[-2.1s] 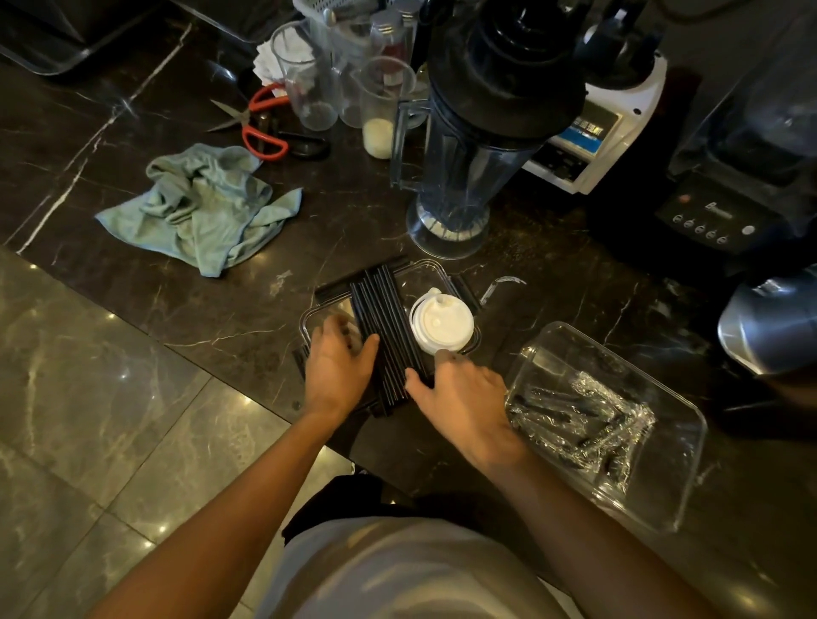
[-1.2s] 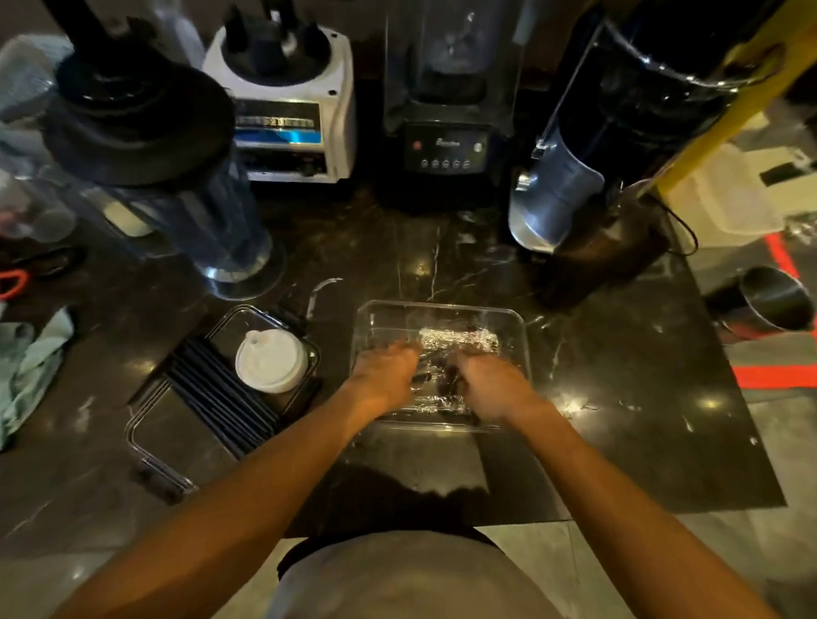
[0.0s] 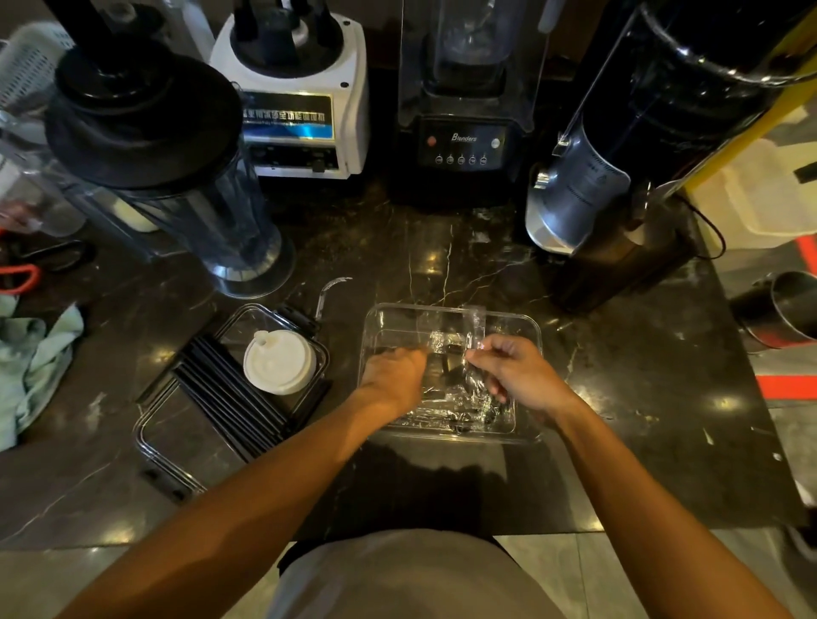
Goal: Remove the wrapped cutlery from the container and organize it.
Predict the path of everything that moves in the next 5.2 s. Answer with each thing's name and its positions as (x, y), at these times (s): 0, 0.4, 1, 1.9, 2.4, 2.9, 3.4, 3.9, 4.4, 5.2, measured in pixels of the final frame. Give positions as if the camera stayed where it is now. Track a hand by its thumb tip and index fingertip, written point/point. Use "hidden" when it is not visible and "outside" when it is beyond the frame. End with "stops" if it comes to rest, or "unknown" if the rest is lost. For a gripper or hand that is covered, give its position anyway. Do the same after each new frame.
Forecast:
left hand: (416, 383)/(421, 371) (431, 369)/(434, 371) (447, 362)/(454, 354) (449, 381)/(448, 357) (422, 367)/(427, 349) (422, 362)/(423, 342) (430, 372)/(437, 366) (440, 362)/(444, 347) (447, 377)/(450, 362) (426, 370)/(430, 358)
right hand: (469, 356)/(470, 366) (491, 345)/(493, 349) (479, 351)/(467, 348) (476, 365)/(475, 380) (487, 367)/(473, 344) (472, 382)/(452, 377) (468, 372)/(456, 374) (479, 343)/(475, 369) (468, 363)/(463, 367) (475, 375)/(464, 373)

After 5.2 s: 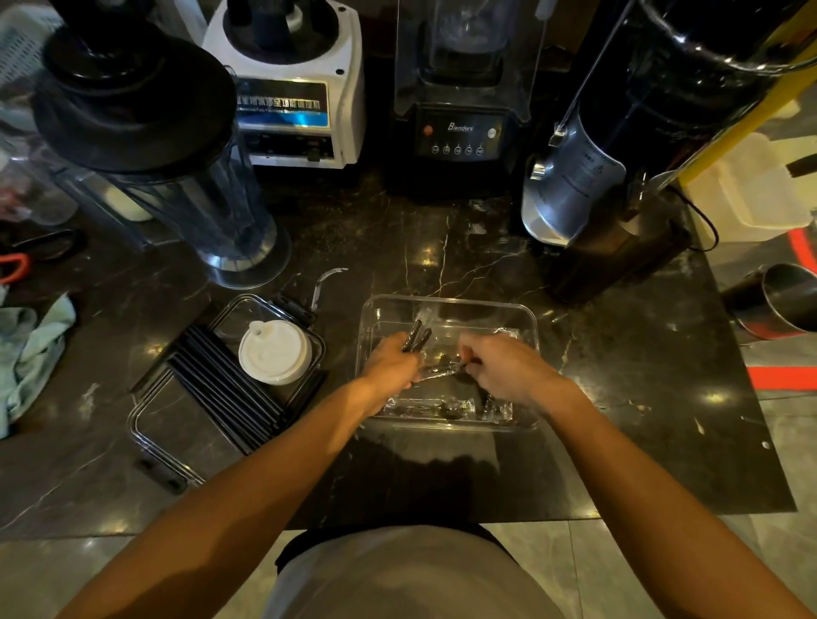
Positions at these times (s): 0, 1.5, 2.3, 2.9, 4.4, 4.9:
bunch of plastic-wrapped cutlery: (440, 371) (430, 368) (438, 360) (431, 369) (439, 342) (447, 357)
left hand: (421, 361)/(425, 348) (419, 339)/(425, 343) (421, 348)/(425, 346) (425, 354)/(433, 353) (414, 318)/(424, 315) (448, 343)/(456, 349)
right hand: (471, 365)/(460, 363) (473, 372)/(481, 375) (463, 354)/(467, 358) (446, 360)/(446, 356) (459, 349)/(460, 346) (449, 351)/(450, 350)

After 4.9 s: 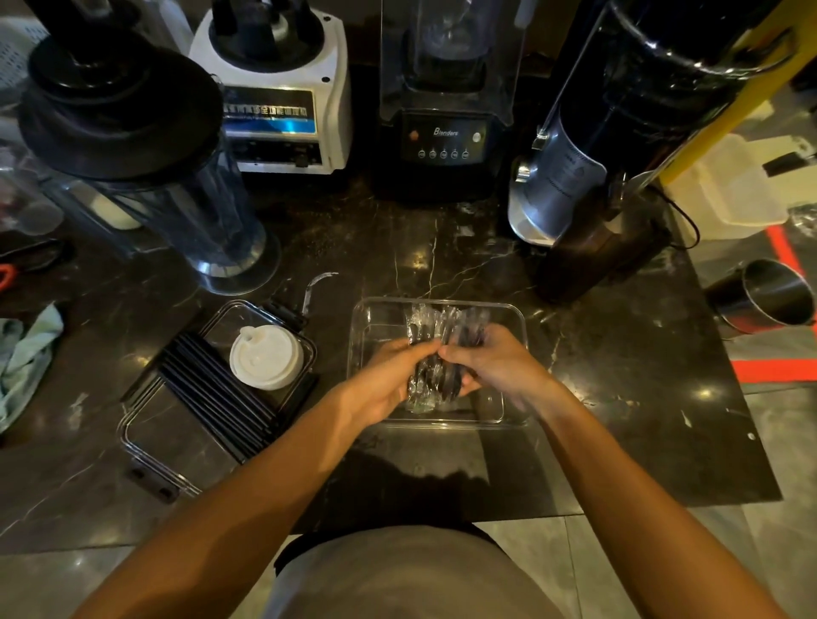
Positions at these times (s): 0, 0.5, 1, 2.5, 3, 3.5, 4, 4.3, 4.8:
bunch of plastic-wrapped cutlery: (438, 357) (431, 363) (438, 363) (454, 352) (438, 340) (447, 346) (455, 341) (454, 340) (461, 341)
left hand: (438, 343)/(446, 349) (451, 373)/(454, 361) (463, 385)/(460, 369) (456, 344)/(442, 330) (443, 347)/(427, 325) (439, 386)/(416, 329) (438, 371)/(423, 323) (431, 366)/(415, 337) (430, 362)/(416, 344)
right hand: (440, 351)/(441, 350) (439, 349)/(442, 355) (464, 327)/(472, 335) (460, 377)/(464, 371) (471, 357)/(470, 329) (460, 393)/(466, 388) (474, 372)/(472, 373) (470, 372)/(469, 375) (459, 370)/(466, 381)

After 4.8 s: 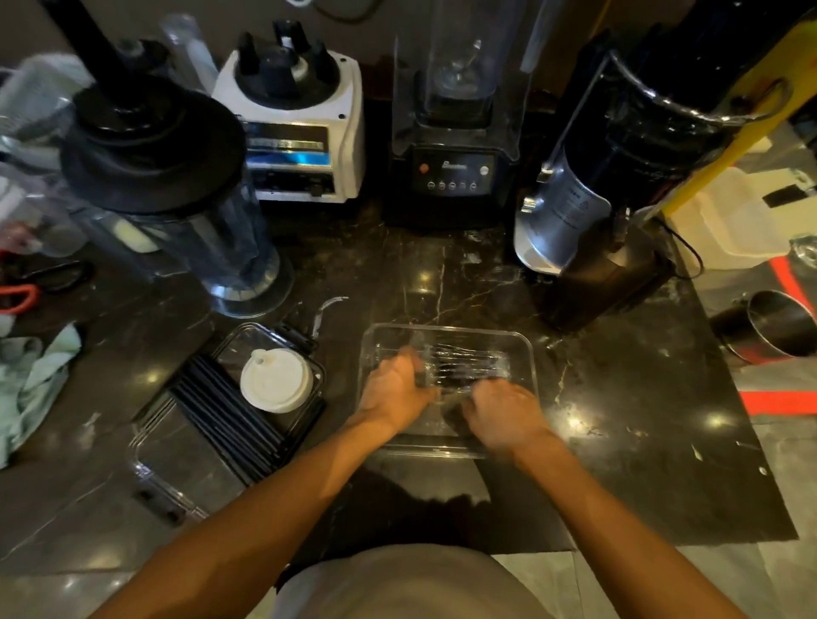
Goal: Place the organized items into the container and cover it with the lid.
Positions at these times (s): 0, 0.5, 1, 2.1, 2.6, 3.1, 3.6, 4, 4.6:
bundle of black straws: (229, 415) (229, 415) (227, 425) (360, 374) (437, 406) (450, 416) (448, 421) (435, 425) (435, 425)
left hand: (438, 389)/(424, 370) (246, 377)/(234, 346) (205, 447)/(227, 372) (343, 385)/(350, 367) (430, 421)/(435, 406) (434, 438)/(443, 418) (431, 435)/(441, 408) (426, 424)/(434, 399) (265, 360)/(239, 344)
right hand: (467, 397)/(474, 408) (281, 377)/(300, 385) (215, 477)/(275, 427) (390, 387)/(393, 367) (444, 417)/(437, 404) (472, 429)/(460, 414) (471, 429)/(465, 399) (471, 406)/(472, 391) (297, 346)/(300, 329)

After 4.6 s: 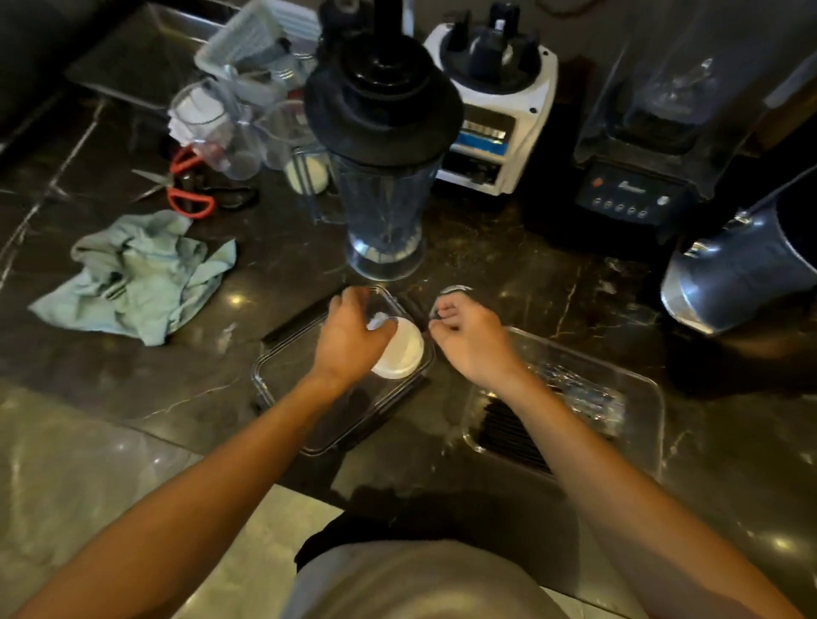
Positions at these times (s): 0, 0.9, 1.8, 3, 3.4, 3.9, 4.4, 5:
clear container lid with black latches: (342, 369) (342, 369) (342, 369) (342, 369) (343, 368) (345, 371) (350, 381) (349, 393)
stack of white cup lids: (397, 347) (394, 342) (540, 383) (515, 380) stops
left hand: (396, 325)/(374, 303) (391, 342)/(376, 338) (540, 392)/(525, 374) (433, 318)/(427, 311) (332, 349)/(293, 348) (274, 372)/(257, 383) (296, 380)/(262, 380) (275, 368)/(282, 374)
right hand: (432, 322)/(436, 307) (403, 327)/(412, 321) (566, 378)/(563, 371) (494, 315)/(497, 302) (401, 333)/(418, 317) (405, 334)/(423, 314) (402, 341)/(420, 315) (400, 342)/(412, 316)

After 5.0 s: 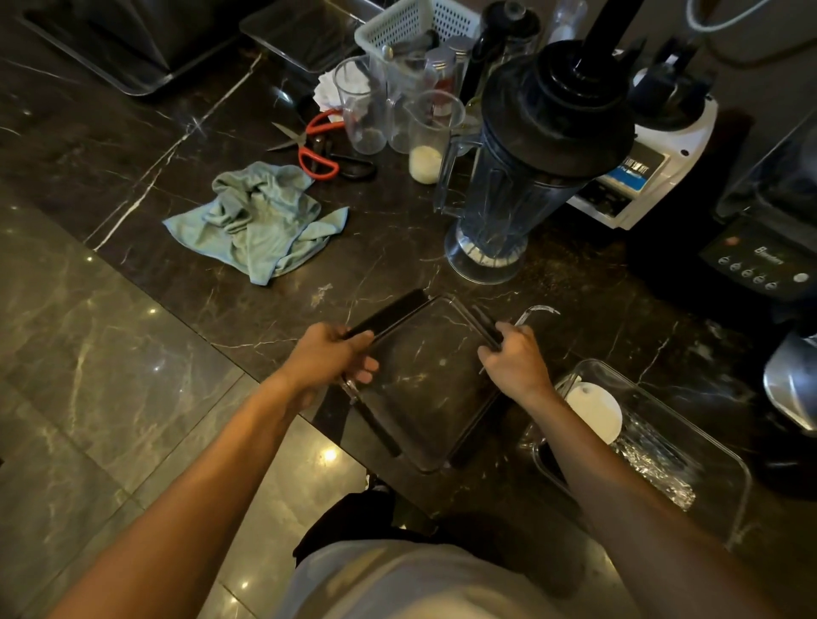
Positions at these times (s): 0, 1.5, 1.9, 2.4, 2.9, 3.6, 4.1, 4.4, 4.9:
clear plastic container: (641, 453) (641, 453) (641, 453) (641, 453) (641, 453) (641, 453) (641, 453) (641, 453) (639, 470)
clear container lid with black latches: (421, 379) outside (723, 492) (663, 471) (651, 470) (655, 470) (647, 468) (646, 468) (656, 471)
left hand: (370, 336)/(370, 343) (676, 370)/(706, 377) (629, 397)/(630, 411) (583, 400)/(572, 399) (571, 398)/(565, 398) (574, 400)/(576, 398) (676, 439)/(679, 395) (679, 438)/(679, 395) (601, 435)/(552, 363)
right hand: (480, 345)/(496, 324) outside (798, 514)/(794, 519) (767, 495)/(750, 501) (755, 505)/(741, 509) (760, 505)/(731, 525) (634, 566)/(764, 532) (637, 560)/(749, 524) (703, 555)/(712, 535)

